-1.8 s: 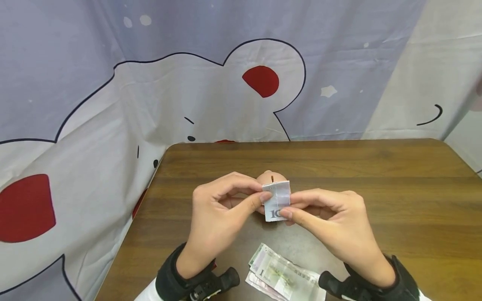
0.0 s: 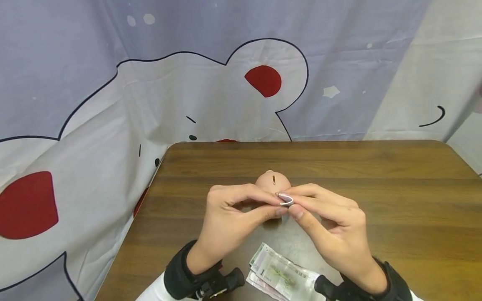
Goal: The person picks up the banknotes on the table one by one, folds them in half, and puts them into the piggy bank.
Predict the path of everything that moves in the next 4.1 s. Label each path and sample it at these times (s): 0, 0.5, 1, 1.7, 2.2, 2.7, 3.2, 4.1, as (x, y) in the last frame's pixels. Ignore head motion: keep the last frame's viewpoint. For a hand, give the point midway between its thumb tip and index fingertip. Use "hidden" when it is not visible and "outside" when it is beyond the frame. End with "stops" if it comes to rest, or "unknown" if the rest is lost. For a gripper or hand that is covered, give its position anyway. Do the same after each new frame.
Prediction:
blue 10 banknote: (285, 201) (281, 197) (281, 200) (276, 198) (283, 207) (286, 211) (286, 212) (283, 165)
left hand: (279, 206) (279, 194) (276, 199) (273, 196) (279, 200) (283, 202) (285, 202) (268, 172)
right hand: (286, 203) (287, 197) (282, 207) (283, 207) (287, 204) (290, 203) (293, 198) (279, 165)

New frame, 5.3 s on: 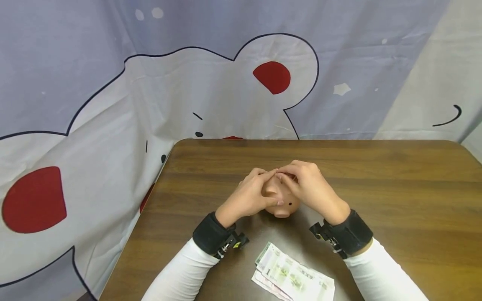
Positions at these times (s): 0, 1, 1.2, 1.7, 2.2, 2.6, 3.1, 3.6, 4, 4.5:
pale green 1 banknote: (296, 276) (296, 276) (296, 276) (295, 275) (297, 249) (310, 199) (298, 195) (285, 188) (285, 192) (293, 199)
left hand: (276, 183) (276, 187) (282, 231) (276, 259) (270, 238) (263, 194) (270, 186) (280, 186) (279, 184) (278, 190)
right hand: (276, 174) (290, 186) (294, 233) (303, 270) (303, 245) (325, 191) (316, 186) (286, 195) (299, 190) (308, 186)

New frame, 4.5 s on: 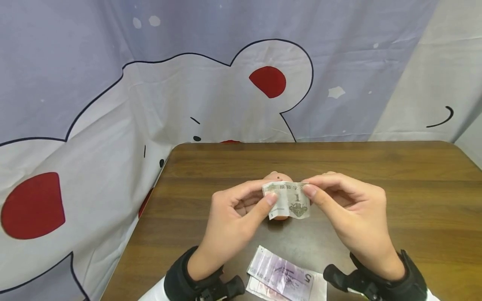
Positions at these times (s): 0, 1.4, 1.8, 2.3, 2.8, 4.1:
pale green 1 banknote: (287, 200) (282, 193) (277, 191) (281, 201) (289, 211) (272, 193)
left hand: (273, 192) (264, 189) (275, 196) (273, 195) (281, 200) (271, 195)
right hand: (303, 187) (294, 197) (286, 196) (291, 189) (293, 199) (279, 199)

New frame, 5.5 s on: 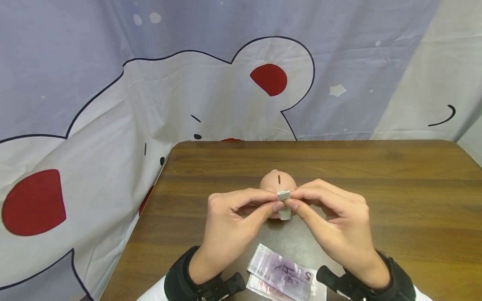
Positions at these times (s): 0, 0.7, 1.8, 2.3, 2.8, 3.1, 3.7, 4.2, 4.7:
pale green 1 banknote: (284, 205) (274, 196) (288, 172) (278, 175) hidden hidden hidden hidden hidden
purple 5 banknote: (286, 273) (286, 273) (286, 273) (286, 273) (286, 273) (286, 273) (286, 273) (286, 268) (284, 242)
left hand: (278, 203) (269, 196) (275, 184) (273, 186) (275, 185) (274, 185) (285, 253) (275, 263) (272, 234)
right hand: (285, 201) (281, 204) (282, 169) (272, 175) (275, 178) (278, 182) (288, 244) (297, 271) (304, 243)

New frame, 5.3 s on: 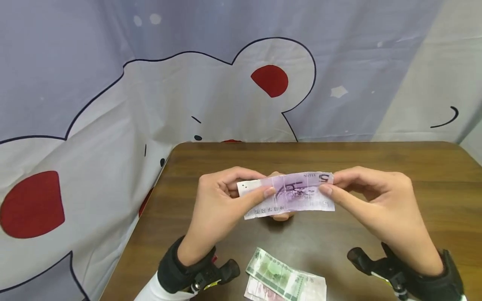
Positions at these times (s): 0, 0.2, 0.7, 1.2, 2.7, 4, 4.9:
purple 5 banknote: (287, 193) (284, 187) (281, 187) (290, 204) (290, 187) (288, 194) (298, 209)
left hand: (267, 186) (264, 179) (278, 185) (288, 194) (285, 194) (279, 193) (295, 206)
right hand: (322, 189) (316, 187) (277, 206) (307, 189) (292, 197) (293, 203) (299, 199)

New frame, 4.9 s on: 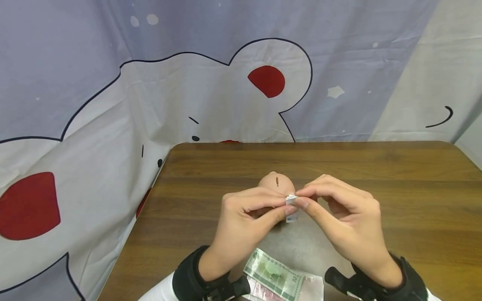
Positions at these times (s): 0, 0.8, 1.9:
purple 5 banknote: (291, 208) (288, 202) (290, 165)
left hand: (290, 206) (282, 201) (274, 183)
right hand: (294, 198) (291, 202) (286, 167)

